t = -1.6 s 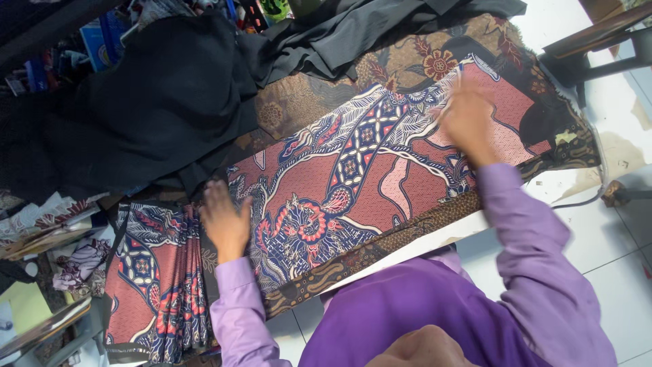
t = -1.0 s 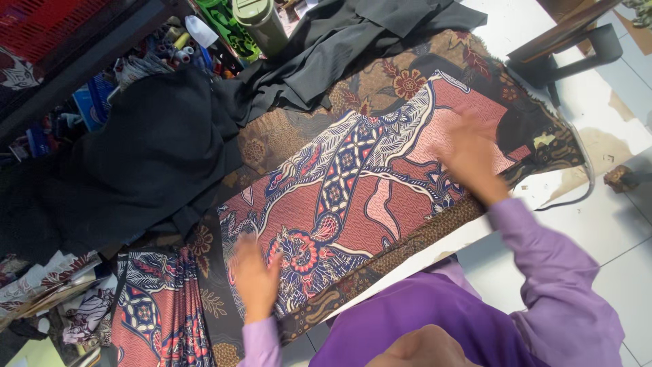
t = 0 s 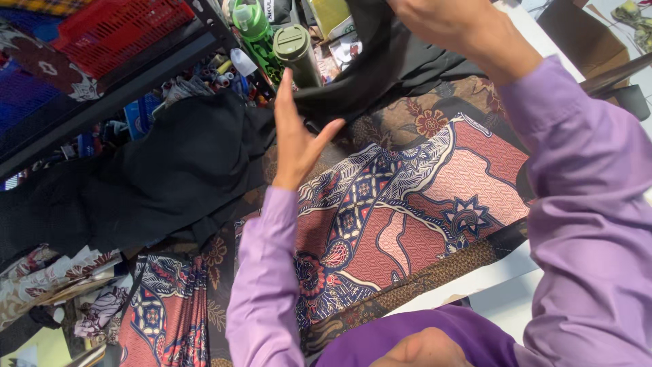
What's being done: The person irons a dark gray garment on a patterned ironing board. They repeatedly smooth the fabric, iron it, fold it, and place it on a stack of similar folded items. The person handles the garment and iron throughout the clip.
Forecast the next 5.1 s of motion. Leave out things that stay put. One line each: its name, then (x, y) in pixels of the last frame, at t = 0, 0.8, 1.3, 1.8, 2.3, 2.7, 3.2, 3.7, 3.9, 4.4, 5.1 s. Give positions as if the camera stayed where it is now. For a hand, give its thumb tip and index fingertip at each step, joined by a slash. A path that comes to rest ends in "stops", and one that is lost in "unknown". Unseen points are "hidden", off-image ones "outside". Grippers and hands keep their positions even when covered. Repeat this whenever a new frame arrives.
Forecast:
dark gray fabric piece: (367, 66) (371, 150) (352, 221) (370, 218) (339, 134) (351, 172) (372, 210) (377, 219) (376, 221) (379, 222) (382, 232)
left hand: (335, 125)/(289, 77) (243, 239)/(243, 219) (286, 290)/(282, 271) (269, 262)/(272, 255) (178, 206)/(180, 195) (212, 286)/(213, 268) (261, 312)/(256, 310) (255, 318)/(251, 312) (251, 317)/(253, 306) (290, 249)/(280, 227) (297, 240)/(282, 218)
right hand: (418, 36)/(416, 30) (507, 90)/(519, 72) (476, 205)/(494, 173) (514, 149)/(514, 129) (506, 62)/(509, 47) (518, 128)/(533, 102) (519, 177)/(546, 152) (525, 195)/(563, 168) (525, 190)/(552, 169) (473, 145)/(471, 133) (357, 188)/(349, 174)

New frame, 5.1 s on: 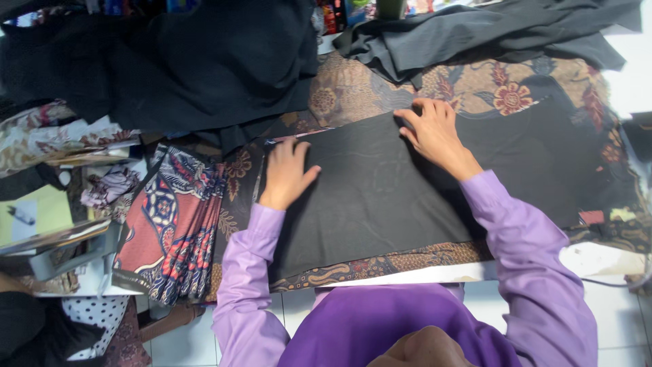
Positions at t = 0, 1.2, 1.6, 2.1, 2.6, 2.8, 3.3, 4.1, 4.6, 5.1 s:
dark gray fabric piece: (407, 186) (421, 165) stops
clothes iron: (641, 135) (641, 135) (641, 135) outside (629, 116) (632, 108) (596, 139) (600, 177) (634, 151) (621, 143)
left hand: (320, 172)/(309, 145) (321, 234)/(311, 191) (296, 233)/(276, 200) (314, 202)/(304, 162) (311, 204)/(301, 163) (313, 203)/(303, 162) (313, 205)/(304, 165) (314, 203)/(303, 165) (329, 186)/(323, 159) (571, 216)/(579, 200)
right hand: (400, 132)/(396, 114) (381, 191)/(380, 151) (492, 192)/(521, 153) outside (589, 97)/(641, 96) (590, 95)/(642, 95) (560, 115)/(608, 112) (559, 160)/(605, 167) (592, 134)/(634, 137) (581, 130)/(629, 125)

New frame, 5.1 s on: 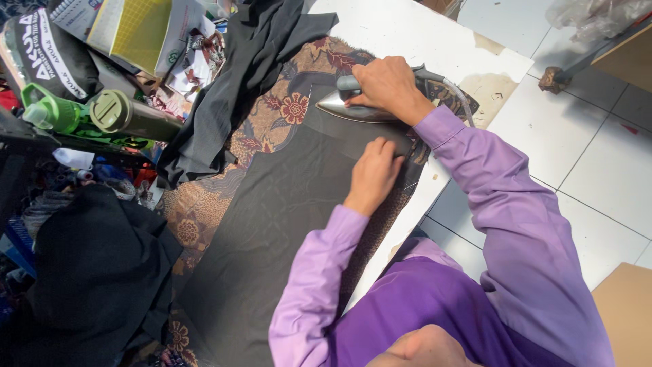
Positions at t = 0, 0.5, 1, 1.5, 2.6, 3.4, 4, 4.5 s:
dark gray fabric piece: (280, 209) (288, 205) (284, 210) (263, 228) outside hidden hidden hidden
clothes iron: (367, 100) (400, 20) (423, 17) stops
pink and navy batik garment panel: hidden hidden (408, 145) (375, 174) (251, 298) (223, 364) outside outside
left hand: (398, 162)/(390, 150) (411, 139)/(407, 140) (406, 131)/(402, 132) (366, 117)/(361, 116) outside outside outside outside
right hand: (348, 105)/(368, 78) (405, 6)/outside (436, 46)/(457, 24) (378, 133)/(377, 118) (274, 270)/(260, 247) (222, 336)/(206, 352) outside outside

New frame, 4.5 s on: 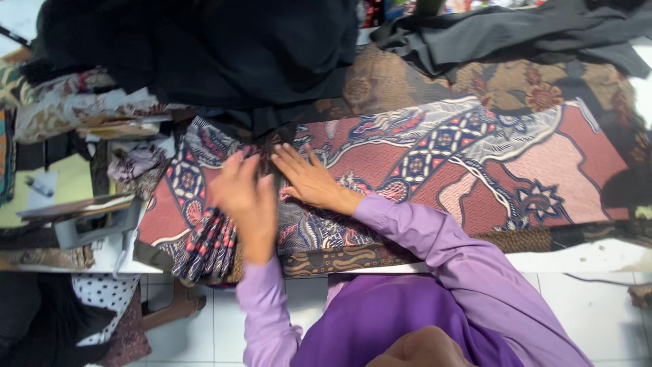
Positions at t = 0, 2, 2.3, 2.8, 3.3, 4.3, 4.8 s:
dark gray fabric piece: (509, 36) (515, 22) (515, 29) (357, 154) (371, 178) (407, 95) (411, 134)
left hand: (269, 183)/(255, 165) (396, 120)/(402, 89) (483, 72)/outside (320, 51)/(321, 59) (376, 147)/(374, 143) (234, 99)/(241, 90) (286, 177)/(283, 169)
right hand: (282, 193)/(274, 156) outside outside (497, 180)/(491, 162) (497, 178)/(485, 169) outside (627, 124)/outside

